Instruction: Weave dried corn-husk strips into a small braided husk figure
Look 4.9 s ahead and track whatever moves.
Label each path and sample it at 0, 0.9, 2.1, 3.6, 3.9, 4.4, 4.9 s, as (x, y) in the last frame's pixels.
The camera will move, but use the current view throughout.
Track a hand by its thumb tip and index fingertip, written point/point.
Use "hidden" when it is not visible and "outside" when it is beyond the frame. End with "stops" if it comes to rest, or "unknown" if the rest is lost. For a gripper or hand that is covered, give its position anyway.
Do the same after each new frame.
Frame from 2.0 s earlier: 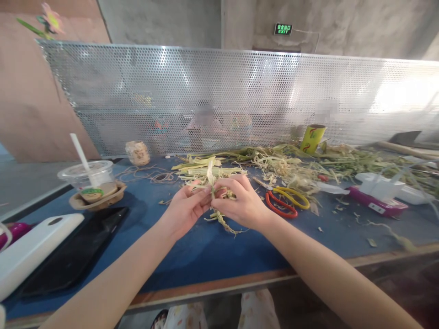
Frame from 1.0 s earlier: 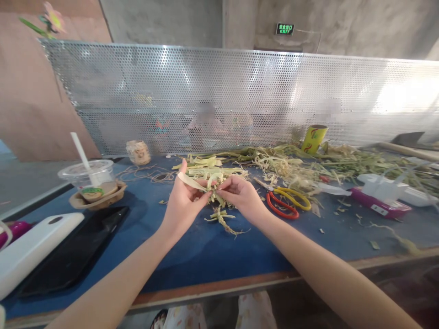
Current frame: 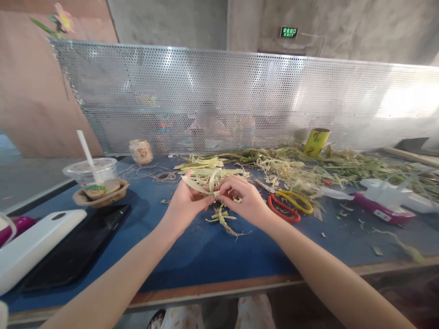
small braided corn-husk piece: (213, 192) (215, 191) (214, 196) (216, 205) (217, 207) (219, 201) (219, 198)
left hand: (220, 196)/(195, 168) (220, 197)/(194, 167) (223, 198)/(193, 170) (227, 199)/(225, 189) (232, 200)/(229, 204) (222, 196)/(210, 183) (223, 210)/(211, 179)
right hand: (220, 197)/(222, 198) (219, 192)/(223, 187) (218, 198)/(216, 202) (224, 215)/(214, 212) (225, 212)/(213, 213) (225, 209)/(223, 212) (228, 201)/(229, 210)

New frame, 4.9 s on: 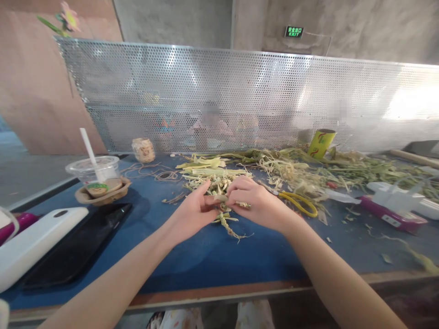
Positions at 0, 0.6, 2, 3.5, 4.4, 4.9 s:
small braided corn-husk piece: (222, 199) (220, 198) (223, 196) (228, 190) stops
left hand: (226, 211)/(214, 179) (226, 207)/(210, 176) (223, 201)/(200, 167) (226, 197)/(180, 155) (222, 196)/(171, 153) (224, 195)/(173, 152)
right hand: (231, 203)/(232, 212) (228, 204)/(230, 214) (232, 200)/(226, 197) (222, 198)/(223, 184) (234, 183)/(248, 173) (224, 189)/(229, 197)

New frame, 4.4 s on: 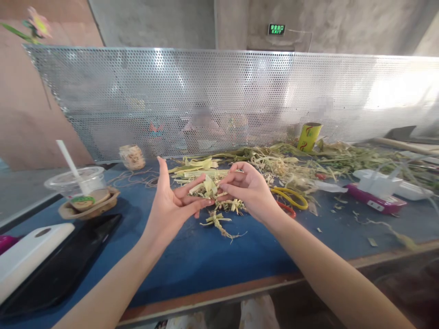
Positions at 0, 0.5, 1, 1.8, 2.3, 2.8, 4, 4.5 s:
left hand: (210, 198)/(156, 160) (212, 198)/(157, 158) (215, 206)/(165, 161) (212, 198)/(165, 158) (214, 199)/(173, 161) (216, 200)/(183, 170) (204, 187)/(167, 171) (207, 195)/(167, 164)
right hand: (221, 184)/(235, 173) (210, 192)/(217, 198) (207, 207)/(216, 204) (212, 199)/(207, 193) (214, 204)/(213, 172) (213, 199)/(205, 199) (208, 199)/(206, 194) (204, 207)/(212, 202)

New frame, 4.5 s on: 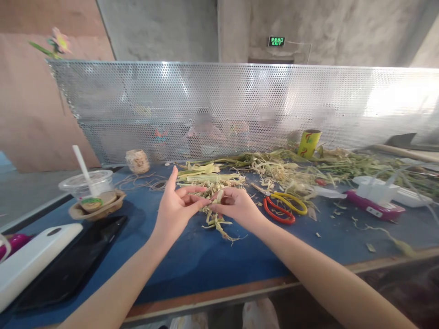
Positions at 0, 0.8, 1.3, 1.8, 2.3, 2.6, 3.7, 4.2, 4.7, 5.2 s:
left hand: (210, 198)/(173, 168) (212, 206)/(177, 166) (214, 214)/(178, 172) (213, 202)/(181, 171) (212, 199)/(187, 168) (216, 205)/(185, 169) (208, 194)/(178, 167) (208, 194)/(173, 167) (211, 196)/(172, 164) (212, 201)/(178, 165)
right hand: (207, 209)/(214, 205) (211, 205)/(218, 197) (214, 198)/(218, 198) (214, 203)/(215, 184) (210, 207)/(218, 217) (215, 208)/(221, 217) (209, 205)/(209, 200) (209, 202)/(205, 186) (205, 208)/(215, 209) (208, 200)/(216, 206)

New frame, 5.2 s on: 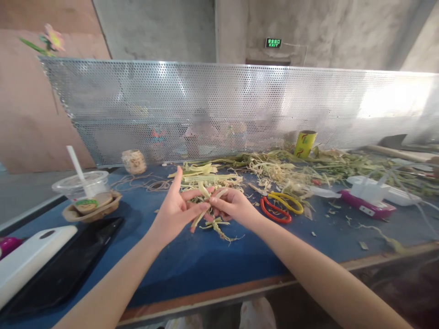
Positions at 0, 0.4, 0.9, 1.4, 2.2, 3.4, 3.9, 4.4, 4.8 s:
small braided corn-husk piece: (209, 200) (209, 202) (208, 204) (211, 207) (208, 206) (189, 192) (179, 198) (187, 187) (195, 185)
left hand: (210, 202)/(176, 166) (215, 210)/(174, 172) (215, 206)/(184, 175) (221, 215)/(190, 178) (215, 206)/(178, 169) (189, 187)/(190, 187) (185, 187)/(179, 191) (189, 184)/(186, 175) (196, 187)/(175, 173)
right hand: (206, 201)/(214, 207) (206, 204)/(212, 205) (211, 199)/(209, 203) (212, 198)/(213, 206) (210, 205)/(226, 215) unknown

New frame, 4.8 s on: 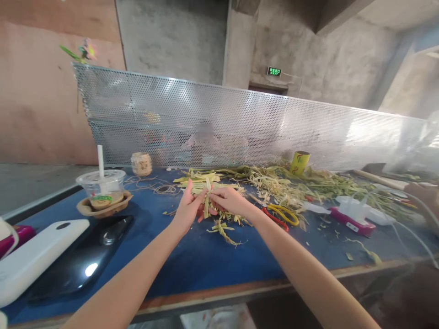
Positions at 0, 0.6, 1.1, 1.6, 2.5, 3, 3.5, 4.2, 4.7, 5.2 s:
small braided corn-husk piece: (208, 192) (219, 199) (219, 202) (212, 200) (214, 199) (213, 198) (207, 220) hidden hidden hidden
left hand: (210, 193)/(189, 179) (218, 209)/(206, 168) (221, 207)/(205, 169) (211, 196)/(197, 185) (215, 196)/(196, 182) (212, 193)/(194, 178) (208, 202)/(195, 189) (217, 216)/(213, 192) (219, 217)/(216, 190) (219, 217)/(219, 193)
right hand: (209, 198)/(218, 208) (222, 201)/(228, 211) (224, 207)/(235, 210) (213, 209)/(213, 206) (213, 205)/(213, 203) (215, 200)/(215, 204) (242, 183)/(237, 182) (215, 180)/(216, 178) (215, 180)/(216, 177) (207, 175)/(207, 172)

